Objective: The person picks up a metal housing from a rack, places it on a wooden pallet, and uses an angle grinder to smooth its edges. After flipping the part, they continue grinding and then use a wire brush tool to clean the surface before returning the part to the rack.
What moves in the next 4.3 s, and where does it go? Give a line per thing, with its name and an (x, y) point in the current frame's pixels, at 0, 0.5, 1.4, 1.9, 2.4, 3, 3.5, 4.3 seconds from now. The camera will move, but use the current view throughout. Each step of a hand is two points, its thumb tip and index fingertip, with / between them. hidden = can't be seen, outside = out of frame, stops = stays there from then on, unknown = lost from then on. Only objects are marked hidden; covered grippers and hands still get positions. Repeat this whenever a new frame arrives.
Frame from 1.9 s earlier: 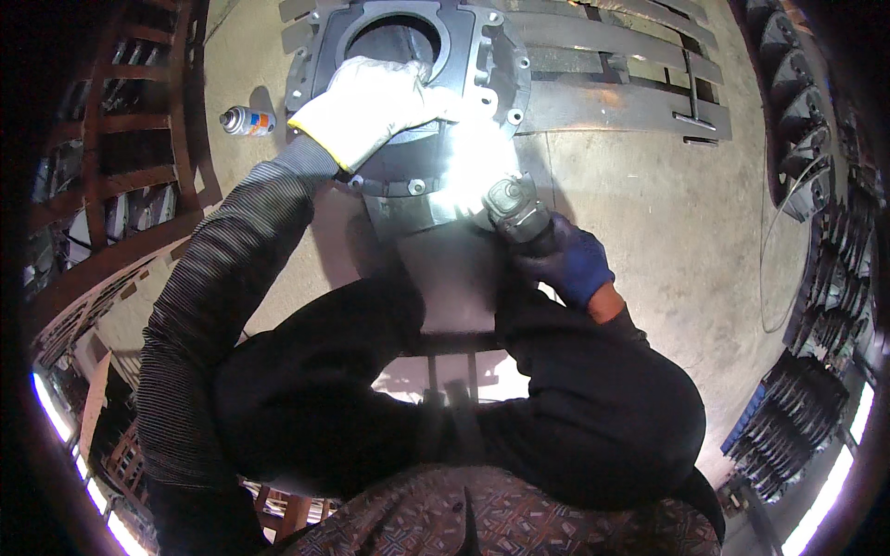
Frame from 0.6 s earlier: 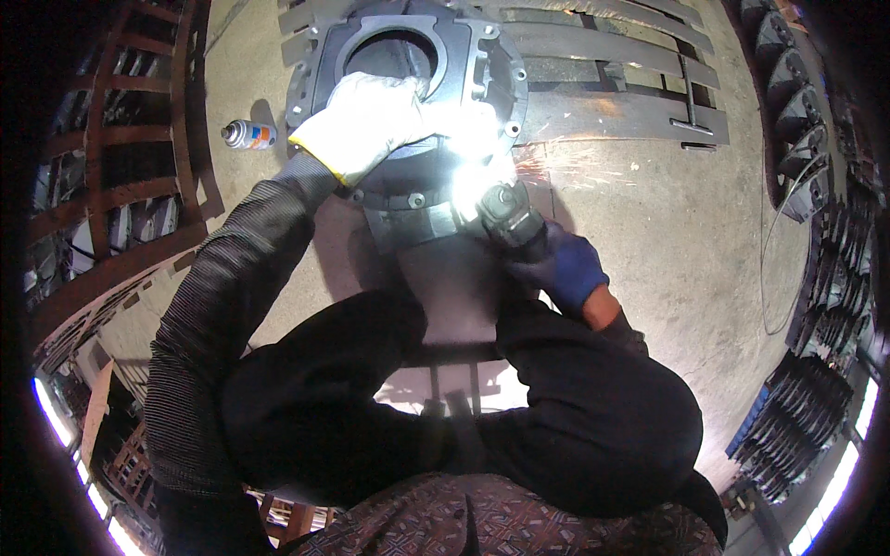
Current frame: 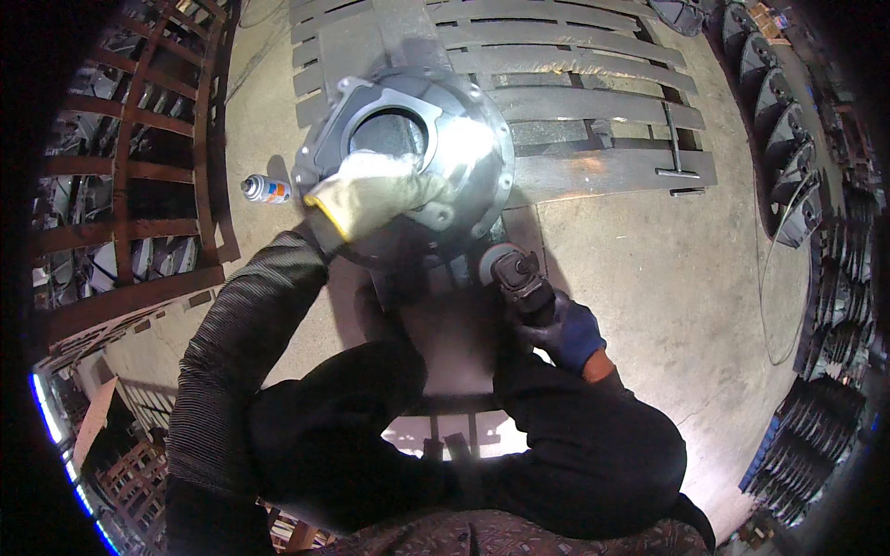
left hand: (425, 198)/(436, 190) (431, 195)/(443, 173) (445, 192)/(444, 177) (424, 193)/(407, 175) (428, 198)/(435, 184) (446, 189)/(451, 167) (418, 184)/(424, 165) (406, 185)/(416, 162)

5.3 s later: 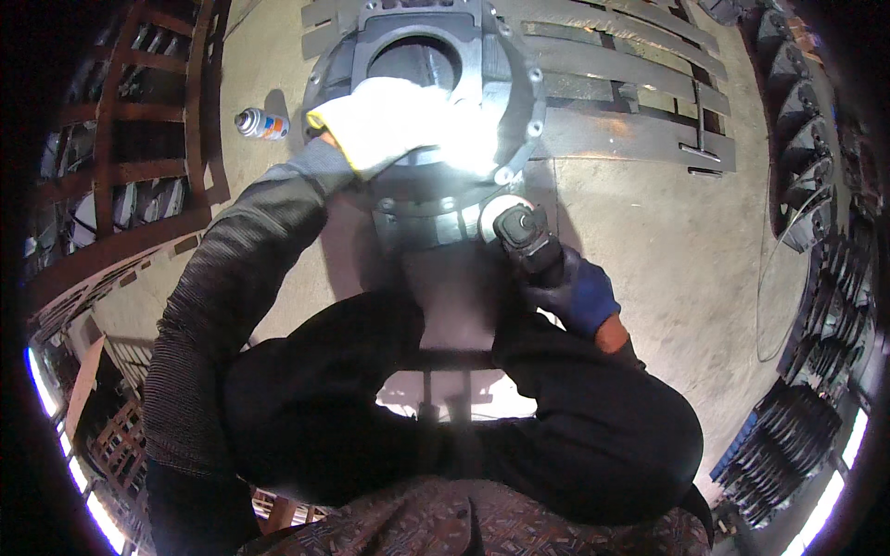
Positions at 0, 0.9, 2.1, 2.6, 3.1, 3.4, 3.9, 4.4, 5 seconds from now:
round gray cast metal housing: (421, 95) (425, 104) (428, 101) (432, 101) (429, 104) (429, 107) (439, 166) (412, 76) (421, 129)
angle grinder: (528, 240) (506, 240) (552, 247) (650, 272) (632, 277) stops
left hand: (432, 134)/(449, 118) (436, 138)/(454, 112) (448, 150)/(448, 120) (370, 103)/(374, 77) (298, 148)/(294, 127) (323, 134)/(324, 127) (316, 187)/(312, 159) (271, 192)/(270, 146) (309, 163)/(314, 156)
right hand: (525, 289)/(545, 252) (513, 294)/(532, 242) (543, 290)/(564, 267) (629, 290)/(648, 289) (611, 241)/(621, 228) (547, 113)/(545, 102) (577, 163)/(573, 147) (616, 120)/(605, 97) (556, 98)/(563, 95)

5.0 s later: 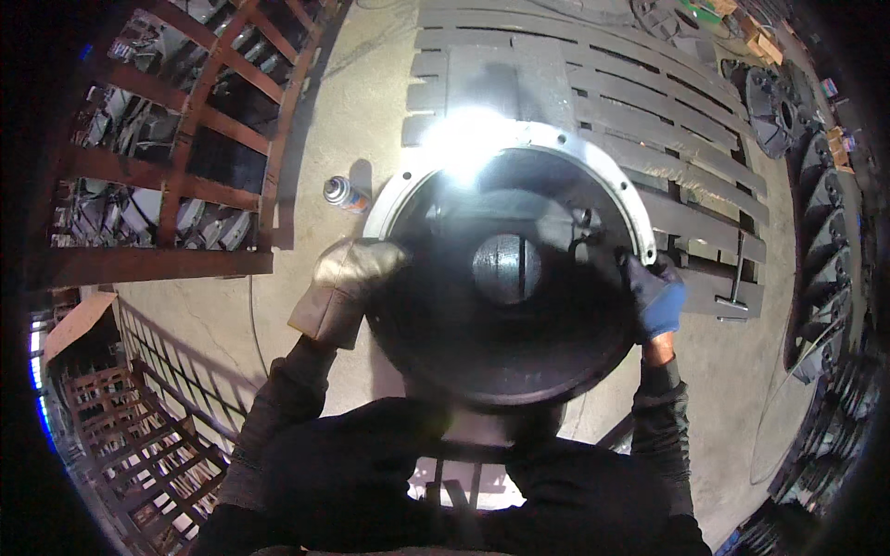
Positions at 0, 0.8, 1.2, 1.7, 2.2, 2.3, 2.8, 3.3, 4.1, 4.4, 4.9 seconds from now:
round gray cast metal housing: (508, 264) (513, 278) (553, 258) (549, 263) (547, 265) (557, 254) (532, 269) (542, 272) (621, 331) (652, 336) (723, 246)
left hand: (396, 264)/(401, 256) (409, 279)/(415, 255) (385, 295)/(389, 273) (435, 279)/(442, 264) (413, 292)/(423, 277) (394, 282)/(408, 275) (445, 245)/(447, 233) (446, 242)/(428, 240) (510, 317)/(509, 315) (554, 309)/(563, 304) (696, 217)/(697, 219)
right hand: (627, 257)/(632, 253) (621, 258)/(637, 229) (655, 252)/(679, 233) (666, 260)/(685, 244) (661, 256)/(681, 239) (661, 257)/(683, 240) (657, 247)/(663, 230) (630, 257)/(647, 240) (700, 319)/(702, 303) (719, 317)/(717, 313) (731, 288)/(722, 289)

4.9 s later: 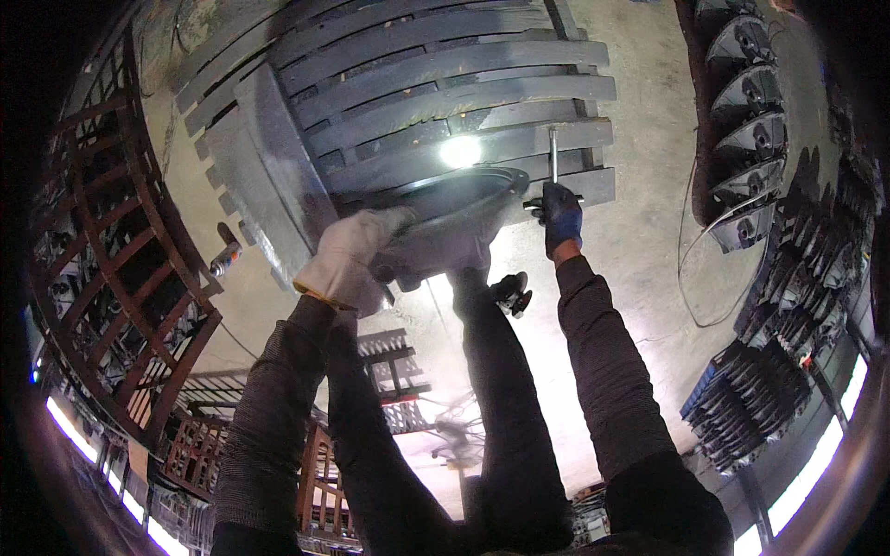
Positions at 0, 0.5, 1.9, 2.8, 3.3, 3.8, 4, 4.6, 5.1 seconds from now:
round gray cast metal housing: (438, 222) (430, 217) (419, 238) (415, 239) (409, 242) (413, 232) (417, 223) (435, 219) (427, 223)
metal T-handle tool: (553, 170) (554, 177) (393, 308) (372, 324) (372, 350) (391, 367) (392, 336) (398, 327) (400, 330)
left hand: (383, 226)/(400, 212) (378, 239)/(394, 195) (401, 239)/(414, 221) (395, 245)/(407, 241) (391, 244)/(403, 237) (374, 255)/(385, 220) (336, 247)/(356, 225) (420, 254)/(449, 239) (344, 249)/(357, 230)
right hand: (547, 191)/(541, 190) (542, 197)/(553, 197) (413, 324)/(407, 309) (398, 296)/(394, 298) (415, 369)/(406, 351) (413, 393)/(410, 376) (393, 362)/(397, 352) (390, 350)/(392, 342) (392, 351)/(395, 340)

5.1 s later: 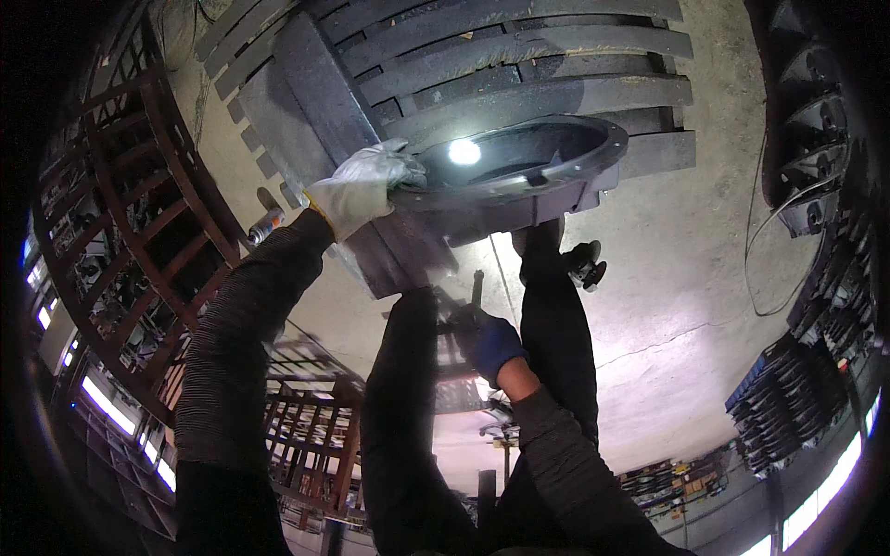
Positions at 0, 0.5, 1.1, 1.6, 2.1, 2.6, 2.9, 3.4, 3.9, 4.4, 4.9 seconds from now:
round gray cast metal housing: (503, 177) (533, 169) (522, 170) (508, 185) (510, 185) (511, 182) (520, 177) (521, 164) (507, 194) (524, 352) (263, 545)
metal T-handle tool: (473, 302) (528, 314) (599, 211) (581, 231) (604, 268) (581, 227) (601, 280) (643, 125) (637, 118) stops
left hand: (404, 205)/(420, 183) (532, 172)/(532, 148) (525, 169)/(513, 153) (537, 236)/(519, 227) (534, 233)/(522, 227) (528, 226)/(514, 211) (540, 218)/(506, 207) (528, 185)/(498, 185) (518, 199)/(511, 197) (418, 476)/(415, 448) outside
right hand: (457, 326)/(461, 313) (541, 361)/(541, 335) (621, 269)/(626, 230) (577, 245)/(570, 235) (618, 325)/(603, 309) (566, 239)/(561, 240) (634, 341)/(621, 308) (652, 148)/(645, 142) (559, 175)/(551, 171) (524, 233)/(524, 209) (298, 529)/(282, 499)

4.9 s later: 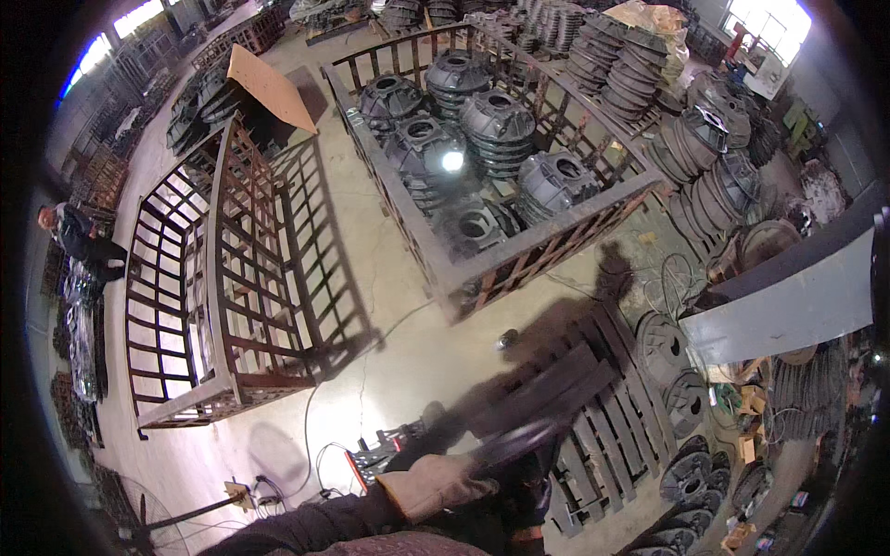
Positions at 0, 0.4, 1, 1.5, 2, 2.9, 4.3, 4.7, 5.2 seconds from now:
round gray cast metal housing: (515, 459) (378, 355) (404, 191) (421, 153) (414, 182) (464, 199) (476, 243) (475, 243) (481, 216)
left hand: (489, 488)/(481, 473) (341, 375)/(341, 364) (347, 197)/(352, 185) (389, 122)/(394, 125) (384, 119)/(393, 127) (446, 139)/(451, 144) (463, 200)/(461, 212) (462, 201)/(458, 213) (438, 146)/(442, 156)
right hand: (507, 472)/(516, 456) (396, 394)/(400, 368) (419, 208)/(428, 212) (416, 158)/(415, 168) (464, 258)/(469, 261) (495, 265)/(494, 270) (507, 289)/(513, 292) (512, 287)/(510, 296) (425, 251)/(436, 262)

